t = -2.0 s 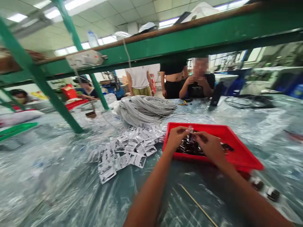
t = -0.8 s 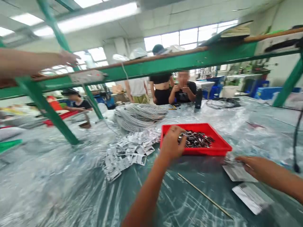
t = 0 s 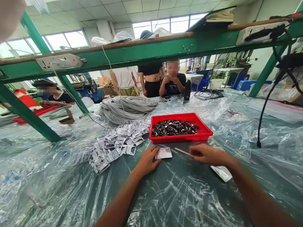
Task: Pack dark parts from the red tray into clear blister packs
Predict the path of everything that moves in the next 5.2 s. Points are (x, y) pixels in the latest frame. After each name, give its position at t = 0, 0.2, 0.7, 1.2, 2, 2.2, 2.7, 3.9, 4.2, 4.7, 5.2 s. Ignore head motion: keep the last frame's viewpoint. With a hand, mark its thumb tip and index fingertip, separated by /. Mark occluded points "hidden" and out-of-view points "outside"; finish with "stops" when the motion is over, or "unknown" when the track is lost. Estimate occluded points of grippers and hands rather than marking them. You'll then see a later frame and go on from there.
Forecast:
thin wooden stick: (187, 154) (182, 139) (163, 135) (162, 139) (168, 136) (169, 136) (162, 137) (175, 135) (170, 137) (162, 135) (178, 154)
clear blister pack: (163, 153) (165, 156) (161, 158) (159, 158) (162, 158) (162, 158) (163, 160) (165, 158) (164, 159) (163, 157) (160, 145)
left hand: (160, 160)/(160, 149) (164, 164)/(162, 152) (164, 165)/(159, 154) (164, 162)/(160, 157) (165, 162)/(160, 155) (165, 163)/(160, 154) (166, 164)/(160, 157) (169, 161)/(167, 155) (169, 162)/(166, 157) (167, 162)/(162, 152) (158, 138)/(158, 138)
right hand: (193, 159)/(193, 160) (185, 144)/(186, 147) (155, 134)/(162, 145) (153, 141)/(160, 150) (158, 136)/(165, 146) (159, 136)/(165, 146) (155, 145)/(163, 148) (164, 135)/(169, 145) (161, 137)/(167, 146) (164, 142)/(170, 146) (165, 139)/(162, 138)

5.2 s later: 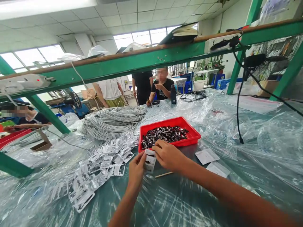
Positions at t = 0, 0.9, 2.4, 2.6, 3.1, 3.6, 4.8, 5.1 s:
thin wooden stick: (166, 174) (166, 174) (166, 174) (166, 174) (166, 174) (188, 199) (162, 153) (171, 151)
clear blister pack: (150, 161) (151, 132) (151, 129) (149, 130) (130, 131) hidden hidden hidden
clear blister pack: (207, 156) (207, 156) (207, 156) (207, 156) (207, 156) (207, 156) (164, 172) (169, 170)
left hand: (147, 153)/(148, 152) (151, 130)/(149, 127) (153, 131)/(152, 126) (152, 132)/(151, 127) (127, 133)/(127, 130) (184, 145)/(186, 143) (167, 177)/(164, 164) (170, 180)/(168, 164)
right hand: (155, 153)/(152, 152) (156, 132)/(153, 129) (152, 132)/(153, 133) (152, 132)/(152, 133) (161, 126)/(155, 125) (195, 203)/(195, 201) (158, 149)/(163, 162) (164, 151)/(172, 163)

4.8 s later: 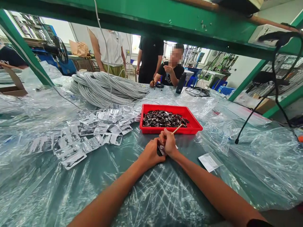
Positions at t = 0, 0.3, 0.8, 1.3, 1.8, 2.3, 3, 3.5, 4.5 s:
thin wooden stick: (174, 132) (185, 132) (182, 133) (194, 130) (184, 130) (185, 146) (179, 141) stops
clear blister pack: (161, 151) (166, 150) (165, 151) (170, 149) (169, 150) (165, 145) (161, 111) (159, 116) (160, 111)
left hand: (163, 156)/(163, 144) (165, 159)/(165, 145) (168, 155)/(164, 147) (171, 155)/(164, 145) (172, 152)/(167, 146) (167, 140)/(166, 138) (162, 106)/(161, 106) (158, 112)/(158, 115) (163, 108)/(161, 110)
right hand: (165, 128)/(165, 142) (171, 131)/(175, 144) (169, 130)/(171, 142) (181, 126)/(182, 137) (171, 131)/(175, 142) (185, 146)/(183, 145) (160, 105)/(159, 112) (168, 111)/(161, 113) (159, 109)/(159, 115)

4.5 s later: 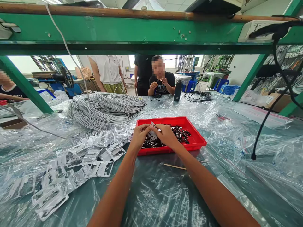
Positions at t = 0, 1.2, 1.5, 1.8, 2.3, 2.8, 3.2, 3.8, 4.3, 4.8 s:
thin wooden stick: (178, 167) (178, 167) (178, 167) (178, 167) (178, 167) (178, 167) (178, 167) (187, 175) outside (246, 199)
clear blister pack: (153, 130) (152, 124) (146, 125) (148, 125) (148, 124) (151, 123) (140, 120) hidden hidden hidden
clear blister pack: (225, 188) (225, 188) (225, 188) (225, 188) (225, 188) (225, 188) (225, 188) (225, 188) (219, 187) (177, 181)
left hand: (155, 127)/(154, 127) (151, 126)/(151, 125) (142, 125)/(144, 126) (145, 125)/(146, 125) (148, 125)/(148, 124) (152, 129)/(151, 128) (138, 123)/(138, 123) (116, 120)/(115, 116) (175, 151)/(177, 150) (173, 196)/(170, 177)
right hand: (152, 127)/(153, 133) (157, 131)/(151, 121) (159, 130)/(154, 124) (156, 133)/(148, 125) (153, 131)/(149, 124) (151, 129)/(150, 126) (158, 127)/(152, 124) (179, 173)/(174, 171) (224, 195)/(221, 180) (181, 164)/(173, 156)

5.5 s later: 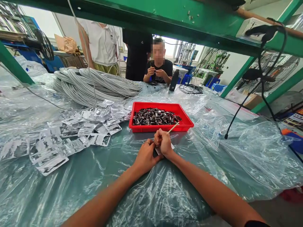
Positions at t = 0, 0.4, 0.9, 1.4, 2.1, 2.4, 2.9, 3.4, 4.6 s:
thin wooden stick: (170, 130) (173, 130) (170, 131) (180, 127) (172, 129) (173, 138) (186, 134) stops
clear blister pack: (160, 150) (158, 150) (160, 152) (163, 150) (161, 152) (152, 144) (152, 110) (149, 112) (153, 104)
left hand: (161, 155)/(158, 148) (161, 156)/(158, 148) (163, 155)/(158, 148) (163, 157)/(157, 149) (163, 155)/(159, 146) (155, 140)/(152, 136) (153, 105)/(152, 106) (147, 110)/(148, 109) (152, 109)/(150, 104)
right hand: (158, 128)/(158, 141) (161, 132)/(165, 144) (159, 128)/(161, 140) (169, 126)/(172, 136) (161, 132)/(166, 143) (175, 141)/(177, 142) (151, 110)/(148, 108) (162, 109)/(155, 107) (152, 111)/(147, 106)

